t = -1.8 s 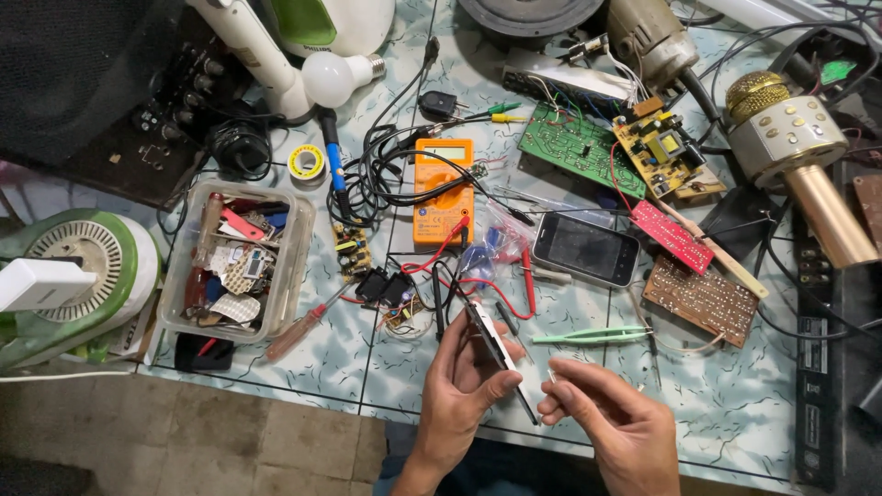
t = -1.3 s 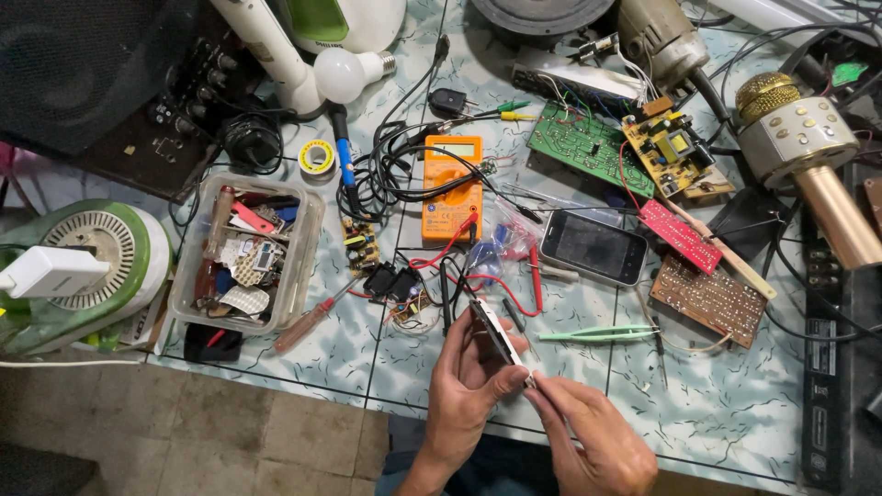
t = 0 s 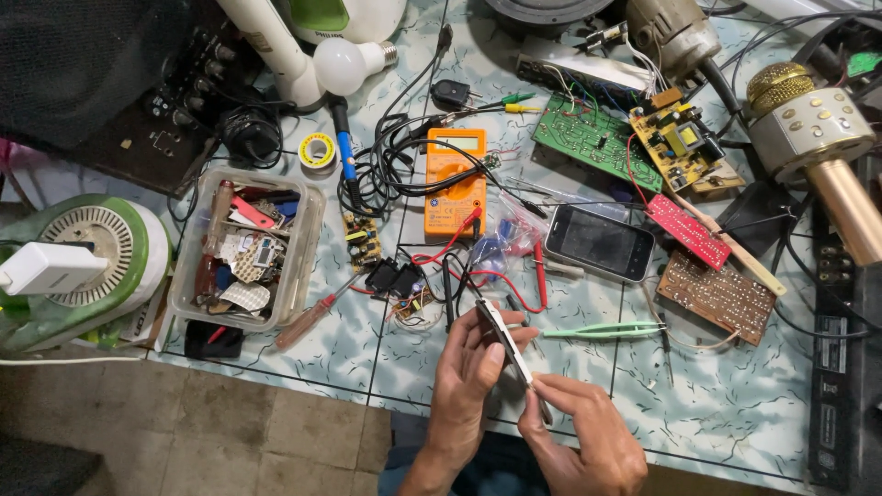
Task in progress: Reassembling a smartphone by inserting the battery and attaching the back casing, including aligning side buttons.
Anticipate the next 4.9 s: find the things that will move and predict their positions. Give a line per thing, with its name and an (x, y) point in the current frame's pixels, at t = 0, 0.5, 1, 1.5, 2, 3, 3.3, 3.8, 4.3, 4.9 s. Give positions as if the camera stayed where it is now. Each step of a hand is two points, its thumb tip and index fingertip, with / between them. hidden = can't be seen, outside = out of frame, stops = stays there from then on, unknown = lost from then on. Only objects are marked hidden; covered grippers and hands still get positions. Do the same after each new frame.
black smartphone body: (510, 361) (509, 362) (513, 369) (518, 368) (514, 365) (490, 365) (490, 366) (494, 380) (505, 380) (504, 380)
white phone back cover: (514, 353) (514, 355) (549, 336) stops
small white side button strip: hidden hidden hidden hidden (541, 371) (528, 392) (528, 392) (521, 380) (512, 378) (501, 375)
left hand: (499, 348)/(502, 315) (496, 345)/(504, 309) (498, 352)/(503, 308) (501, 354)/(504, 306) (499, 353)/(508, 306) (447, 331)/(501, 306) (448, 329)/(502, 306) (444, 344)/(493, 299) (470, 356)/(484, 301) (478, 357)/(488, 303)
right hand: (532, 384)/(534, 380) (531, 387)/(533, 385) (588, 356)/(591, 347) (594, 354)/(599, 345) (537, 378)/(545, 367) (521, 401)/(550, 379) (520, 397)/(549, 381) (519, 386)/(523, 373) (520, 387)/(522, 363) (506, 384)/(515, 380)

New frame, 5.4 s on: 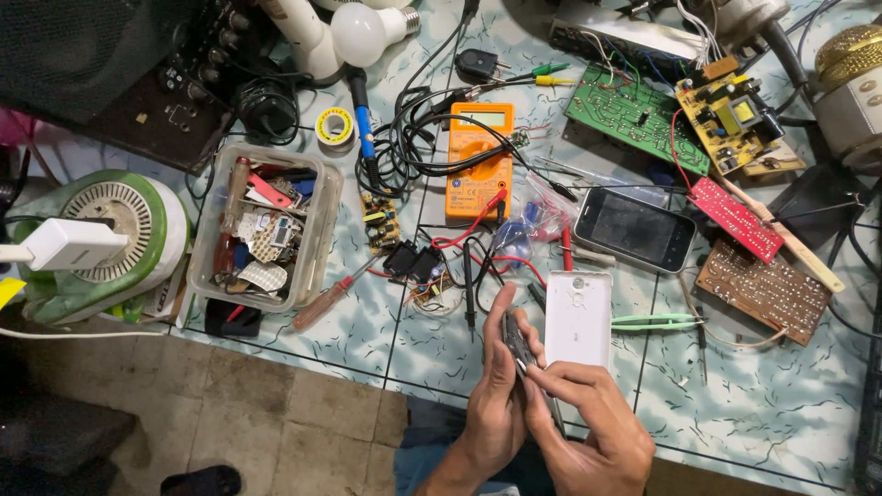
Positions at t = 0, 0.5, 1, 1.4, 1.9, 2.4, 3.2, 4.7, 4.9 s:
black smartphone body: (528, 372) (528, 374) (529, 375) (532, 379) (533, 381) (528, 376) (525, 373) (538, 384) (540, 386)
small white side button strip: (521, 365) (522, 364) (522, 364) (524, 366) (525, 365) (523, 365) (521, 361) (546, 362) (569, 361)
left hand: (498, 346)/(509, 291) (499, 343)/(512, 290) (500, 343)/(514, 293) (501, 347)/(519, 298) (502, 344)/(521, 307) (500, 344)/(522, 311) (504, 343)/(525, 325) (512, 340)/(531, 319) (512, 341)/(531, 319)
right hand: (531, 376)/(531, 369) (537, 384)/(530, 367) (537, 383)/(530, 365) (536, 384)/(530, 375) (532, 378)/(530, 384) (526, 379)/(532, 389) (525, 378)/(530, 389) (553, 375)/(549, 368) (574, 372)/(572, 373)

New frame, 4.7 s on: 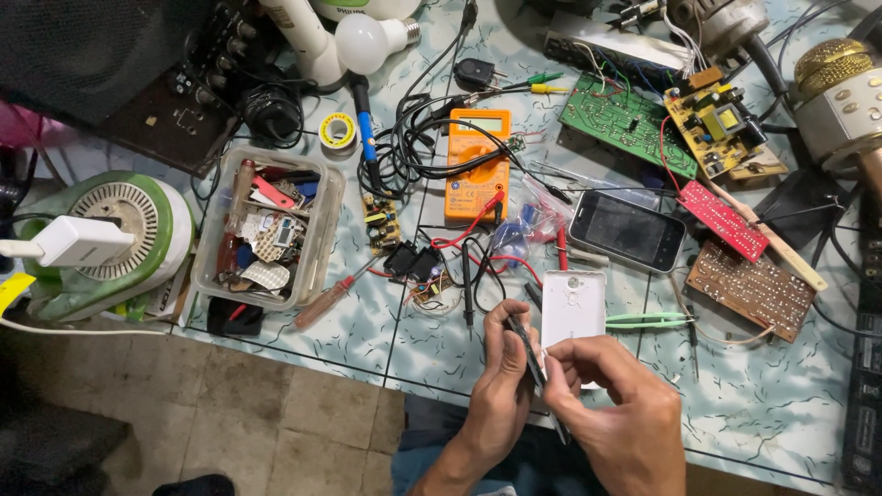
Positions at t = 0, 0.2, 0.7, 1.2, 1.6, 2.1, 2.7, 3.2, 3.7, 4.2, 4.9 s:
small white side button strip: (544, 354) (566, 354) (543, 354) (544, 354) (537, 351) (548, 356) (537, 352) stops
right hand: (551, 366)/(547, 359) (571, 365)/(569, 365) (564, 359)/(543, 360) (559, 356)/(554, 350) (557, 353)/(541, 352) (562, 358)/(555, 348) (554, 361)/(545, 354) (551, 363)/(538, 354) (553, 360)/(551, 341) (550, 362)/(547, 346) (547, 362)/(542, 345)

